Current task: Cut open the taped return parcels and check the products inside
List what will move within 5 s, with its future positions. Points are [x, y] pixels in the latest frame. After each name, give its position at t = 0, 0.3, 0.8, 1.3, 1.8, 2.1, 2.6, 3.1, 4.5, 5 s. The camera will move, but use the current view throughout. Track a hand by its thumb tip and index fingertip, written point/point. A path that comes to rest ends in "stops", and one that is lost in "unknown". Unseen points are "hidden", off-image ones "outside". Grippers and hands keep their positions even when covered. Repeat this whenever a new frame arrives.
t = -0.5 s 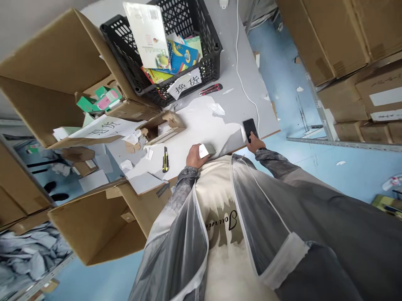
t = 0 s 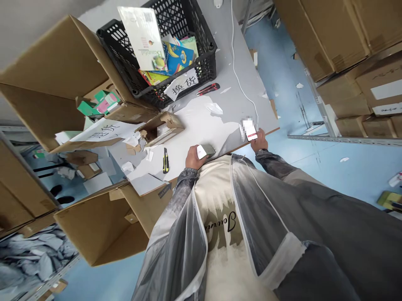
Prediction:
green and white product box: [205, 151] [204, 152] [204, 152] [203, 150] [200, 153] [206, 153] [174, 152] [176, 149] [164, 162] [164, 162]
pink bottle: hidden hidden hidden hidden hidden hidden [211, 143] [209, 148] [184, 164] [194, 159]
left hand: [208, 155]/[200, 146] [207, 156]/[199, 146] [206, 156]/[198, 146] [203, 156]/[195, 146] [202, 157]/[192, 148] [209, 159]/[200, 147] [163, 158]/[165, 159] [187, 157]/[185, 151] [177, 167]/[187, 155] [159, 168]/[186, 159]
right hand: [254, 141]/[254, 133] [251, 140]/[249, 136] [214, 158]/[209, 144] [208, 154]/[206, 143] [206, 153]/[205, 142] [210, 149]/[206, 141] [211, 147]/[208, 141] [208, 151]/[204, 145] [186, 159]/[192, 161] [198, 168]/[191, 158]

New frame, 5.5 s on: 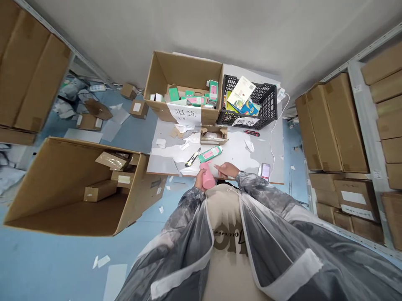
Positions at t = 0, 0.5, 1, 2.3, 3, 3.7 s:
green and white product box: [210, 154] [208, 156] [218, 154] [233, 139] [223, 152] [232, 151]
pink bottle: [207, 176] [198, 190] [187, 165] [207, 172] hidden hidden
left hand: [207, 168]/[210, 171] [198, 180]/[201, 184] [184, 159]/[187, 162] [214, 168]/[211, 161] [208, 159]/[208, 146] [209, 154]/[216, 150]
right hand: [211, 167]/[220, 177] [211, 152]/[211, 151] [219, 164]/[222, 156] [219, 153]/[223, 147] [213, 155]/[208, 157] [220, 164]/[223, 156]

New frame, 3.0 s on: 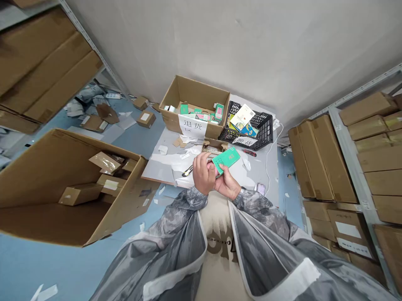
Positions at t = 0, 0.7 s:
left hand: [213, 163]/[212, 153] [212, 161]/[217, 161]
right hand: [215, 164]/[210, 166] [219, 174]/[223, 168]

